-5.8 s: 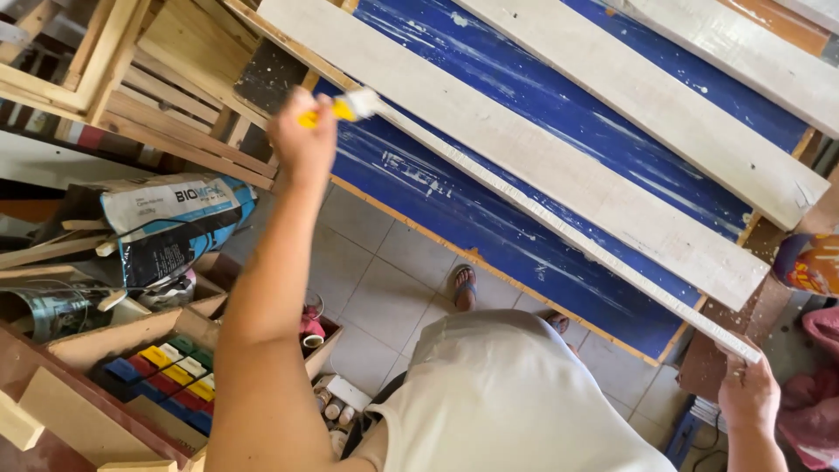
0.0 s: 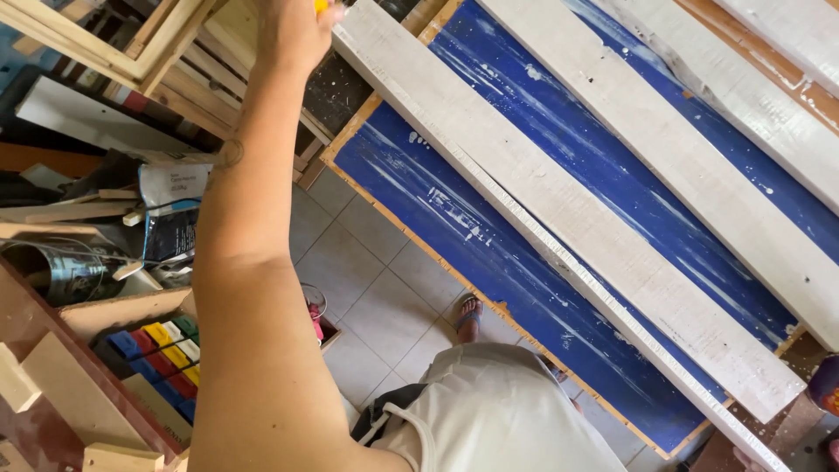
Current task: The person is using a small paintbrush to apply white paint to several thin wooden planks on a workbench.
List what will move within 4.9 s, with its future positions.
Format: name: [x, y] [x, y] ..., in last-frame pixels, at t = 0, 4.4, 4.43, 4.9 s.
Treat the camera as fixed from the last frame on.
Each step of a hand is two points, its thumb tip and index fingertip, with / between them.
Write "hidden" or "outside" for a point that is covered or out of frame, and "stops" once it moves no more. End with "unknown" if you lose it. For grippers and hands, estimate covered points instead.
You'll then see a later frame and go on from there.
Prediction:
yellow-handled paintbrush: [323, 7] [414, 112] [430, 134] [440, 144]
white-painted wooden plank with a knot hole: hidden [544, 243] [538, 241] [511, 224]
left hand: [338, 14]/[326, 8] [433, 119]/[425, 120] [442, 135]/[436, 133] [439, 156]/[436, 161]

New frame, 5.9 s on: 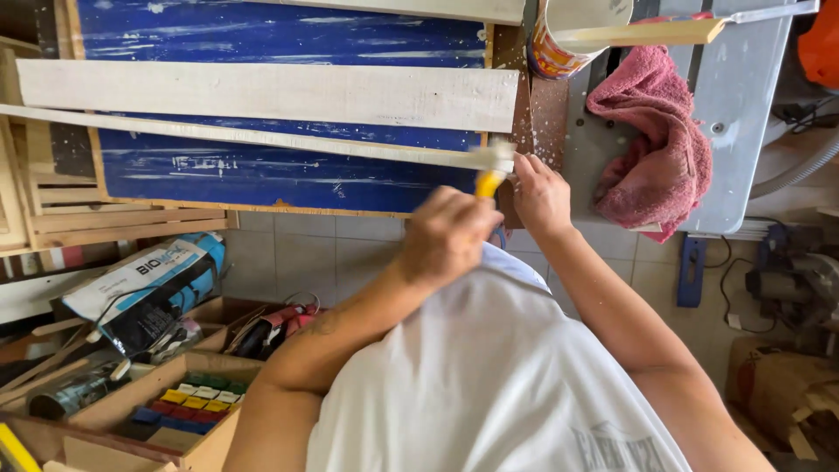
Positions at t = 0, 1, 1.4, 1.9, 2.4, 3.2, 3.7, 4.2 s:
yellow-handled paintbrush: [489, 180] [320, 214] [255, 222] [284, 202] [290, 208] [268, 235] [309, 149] [384, 127]
white-painted wooden plank with a knot hole: [249, 136] [237, 153] [240, 158] [243, 150] [248, 167] [268, 158] [241, 161] [241, 161]
left hand: [482, 206]/[485, 208] [280, 231]/[287, 231] [208, 243]/[227, 244] [231, 209]/[248, 202] [233, 215]/[250, 212] [191, 263]/[236, 239] [262, 178]/[279, 159] [358, 165]/[373, 152]
right hand: [519, 176]/[511, 164] [513, 179]/[497, 166] [476, 187]/[471, 175] [497, 181]/[491, 179] [507, 175]/[507, 179] [487, 164]/[502, 158] [396, 197]/[411, 158] [472, 223]/[507, 192]

